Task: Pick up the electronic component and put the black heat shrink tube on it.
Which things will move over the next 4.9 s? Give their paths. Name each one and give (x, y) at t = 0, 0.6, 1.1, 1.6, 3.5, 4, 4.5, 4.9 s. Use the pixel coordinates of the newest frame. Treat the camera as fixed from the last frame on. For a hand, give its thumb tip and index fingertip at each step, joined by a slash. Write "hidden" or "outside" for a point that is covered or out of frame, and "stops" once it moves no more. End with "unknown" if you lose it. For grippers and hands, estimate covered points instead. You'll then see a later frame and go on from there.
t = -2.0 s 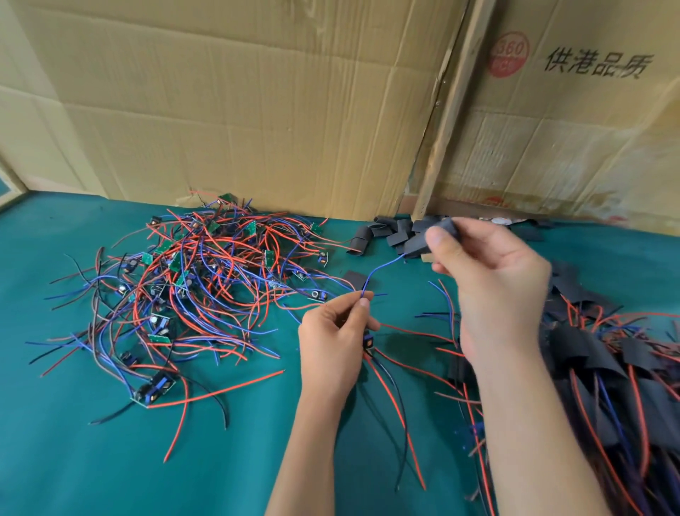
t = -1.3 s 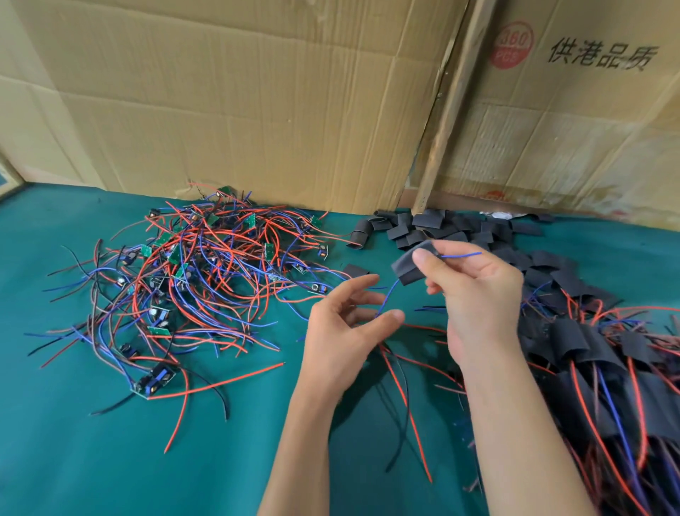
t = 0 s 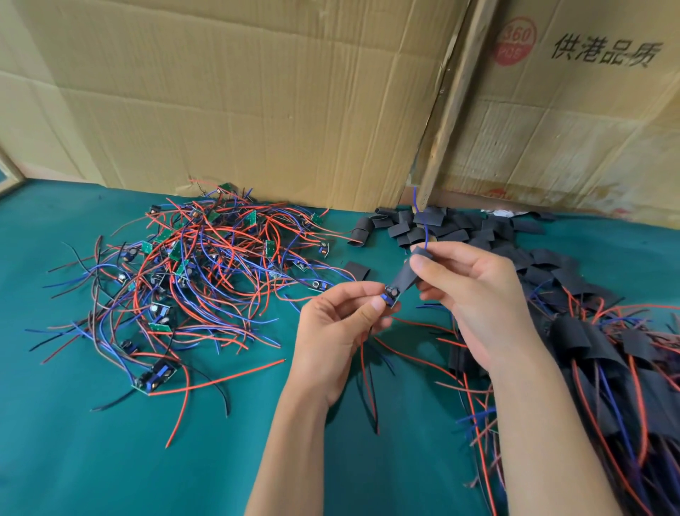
black heat shrink tube: (409, 272) (399, 281) (395, 278) hidden hidden hidden hidden hidden
small circuit board with wires: (319, 285) (319, 285) (319, 285) (319, 285) (343, 298) (334, 298) (319, 296) (353, 298)
black heat shrink tube: (357, 270) (357, 270) (357, 270) (357, 270) (357, 270) (348, 270) (360, 255) (367, 253)
left hand: (383, 302)/(385, 291) (388, 303)/(381, 290) (389, 293)/(381, 300) (301, 308)/(300, 288) (329, 299)/(330, 278) (338, 310)/(332, 275) (330, 294)/(323, 273) (365, 301)/(351, 270)
right hand: (415, 262)/(415, 251) (407, 272)/(398, 267) (398, 276)/(390, 258) (538, 218)/(567, 176) (367, 311)/(352, 289) (349, 308)/(333, 289) (369, 289)/(357, 270) (376, 268)/(372, 264)

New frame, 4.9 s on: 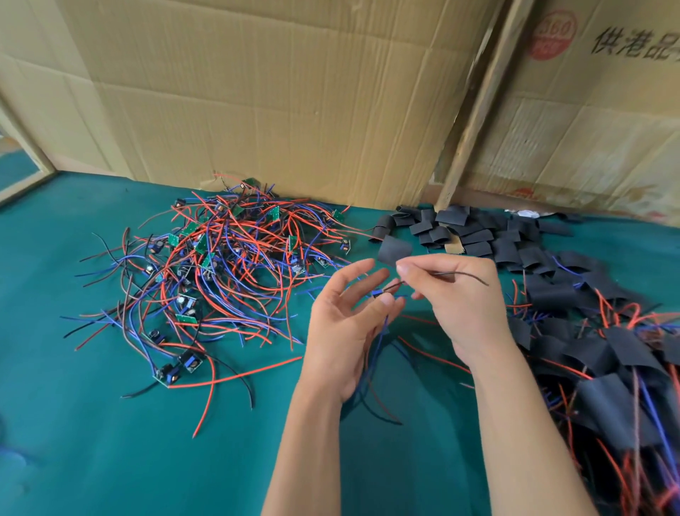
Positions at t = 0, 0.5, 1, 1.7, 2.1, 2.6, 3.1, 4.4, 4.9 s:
small circuit board with wires: (378, 296) (384, 290) (383, 320) (364, 313) (364, 313) (376, 315) (403, 304) (410, 297) (405, 292)
black heat shrink tube: (394, 251) (401, 243) (444, 244) (430, 248) (475, 228) (405, 270) (432, 267) (422, 275) (411, 283)
left hand: (392, 299)/(377, 267) (389, 304)/(389, 279) (390, 290)/(394, 299) (360, 281)/(367, 288) (360, 282)/(367, 289) (378, 284)/(386, 288) (400, 302)/(392, 283) (404, 307)/(408, 295) (399, 299)/(390, 289)
right hand: (402, 266)/(399, 262) (403, 273)/(401, 255) (446, 250)/(455, 232) (422, 256)/(438, 232) (465, 231)/(493, 222) (393, 278)/(413, 265) (424, 268)/(440, 262) (430, 272)/(423, 264) (419, 282)/(414, 270)

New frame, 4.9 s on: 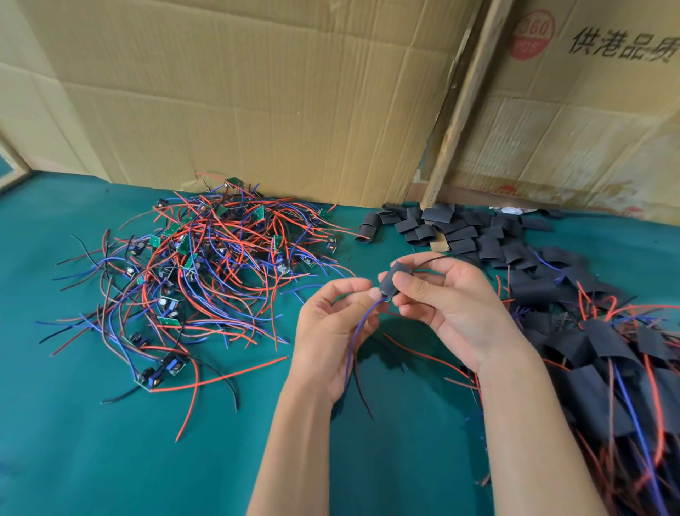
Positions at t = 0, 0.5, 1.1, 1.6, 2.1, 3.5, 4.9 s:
small circuit board with wires: (388, 289) (399, 273) hidden hidden hidden hidden hidden
black heat shrink tube: (393, 281) (401, 269) hidden hidden hidden hidden hidden
small circuit board with wires: (331, 244) (331, 244) (331, 244) (353, 274) (378, 311) (368, 309) (367, 305)
black heat shrink tube: hidden hidden hidden hidden hidden (427, 208) (426, 280)
left hand: (383, 297)/(374, 287) (386, 288)/(371, 286) (320, 297)/(322, 282) (331, 294)/(340, 283) (372, 290)/(387, 291) stops
right hand: (402, 279)/(398, 267) (401, 268)/(396, 259) (386, 248)/(375, 246) (369, 235)/(356, 238) (387, 309)/(388, 312) (424, 221)/(438, 196) (464, 239)/(484, 234)

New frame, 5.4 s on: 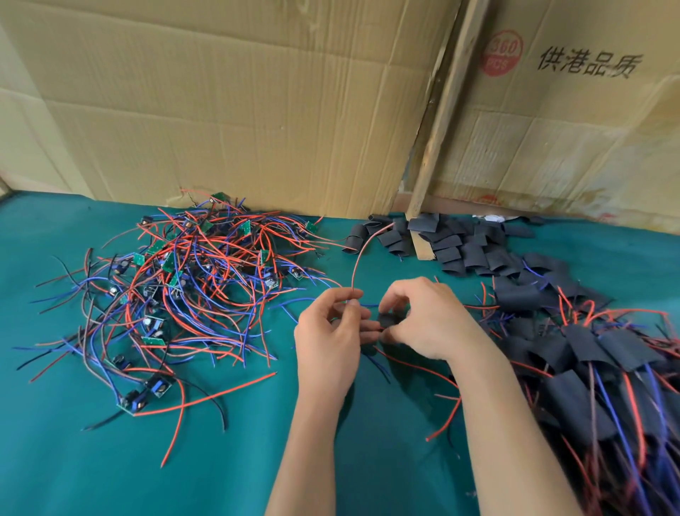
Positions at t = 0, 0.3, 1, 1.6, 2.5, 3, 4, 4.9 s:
small circuit board with wires: (348, 317) (348, 318) (348, 320) (349, 321) (370, 316) (362, 304) hidden hidden
black heat shrink tube: (389, 320) (387, 322) (444, 233) (423, 235) (379, 301) (374, 299) hidden hidden
small circuit board with wires: (294, 273) (294, 273) (294, 273) (294, 273) (294, 273) (294, 273) (294, 273) (347, 301)
left hand: (349, 304)/(362, 299) (349, 306)/(363, 300) (353, 313)/(371, 305) (355, 310)/(372, 305) (363, 333)/(375, 286) (360, 308)/(344, 262) (330, 301)/(326, 287) (340, 297)/(349, 289)
right hand: (380, 338)/(379, 315) (378, 341)/(390, 331) (424, 234)/(447, 224) (412, 240)/(445, 235) (368, 300)/(378, 294) (359, 287)/(362, 295) (429, 227)/(439, 207) (351, 320)/(363, 338)

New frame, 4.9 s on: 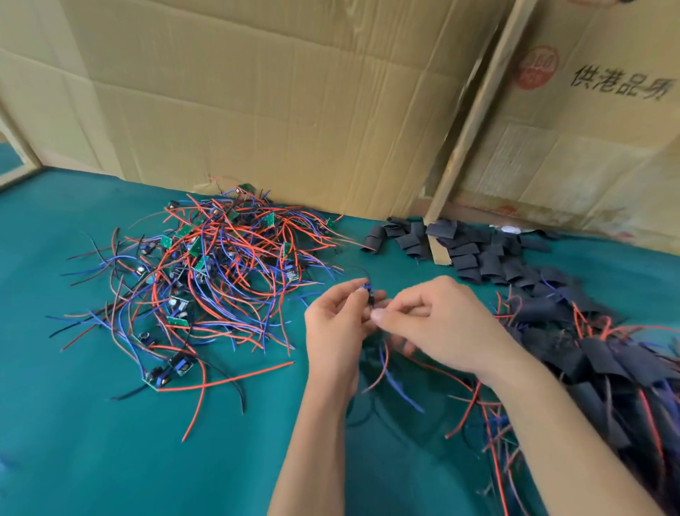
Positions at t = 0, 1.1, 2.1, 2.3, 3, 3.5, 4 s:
small circuit board with wires: (368, 298) (373, 311) (379, 313) (384, 314) (386, 305) (383, 313) (389, 318)
black heat shrink tube: hidden (401, 269) (433, 305) (409, 300) (407, 309) (481, 257) (485, 249)
left hand: (361, 294)/(370, 287) (375, 296)/(378, 286) (381, 303)/(400, 288) (382, 307)/(402, 289) (388, 316)/(404, 300) (383, 309)/(403, 303) (392, 316)/(411, 313)
right hand: (374, 317)/(384, 335) (433, 267)/(418, 258) (426, 288)/(445, 276) (415, 286)/(422, 275) (383, 308)/(398, 311) (492, 247)/(505, 245) (501, 239)/(513, 239)

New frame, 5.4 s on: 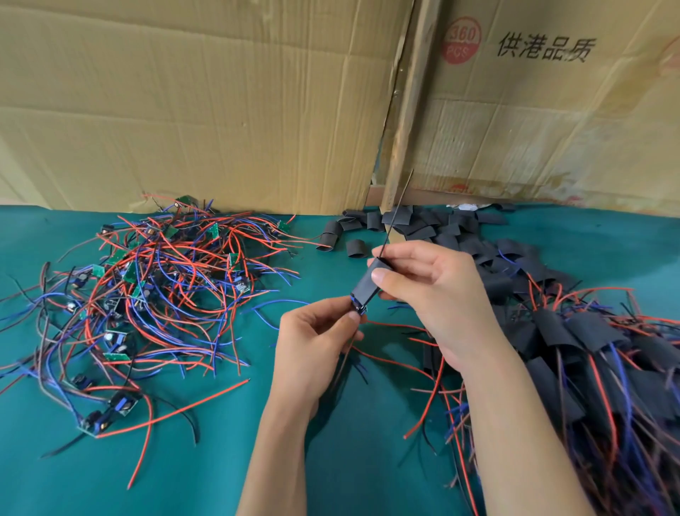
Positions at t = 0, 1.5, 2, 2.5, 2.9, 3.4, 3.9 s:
bunch of loose black heat shrink tubes: (518, 259) (518, 259) (518, 259) (518, 259) (506, 272) (535, 266) (511, 256)
left hand: (355, 315)/(367, 306) (354, 305)/(352, 289) (362, 314)/(369, 308) (357, 316)/(367, 308) (353, 316)/(364, 310) (351, 315)/(363, 308) (347, 316)/(357, 308)
right hand: (377, 275)/(376, 253) (361, 280)/(358, 271) (491, 285)/(500, 270) (484, 320)/(476, 301) (479, 289)/(495, 277) (520, 274)/(542, 251) (474, 265)/(486, 241)

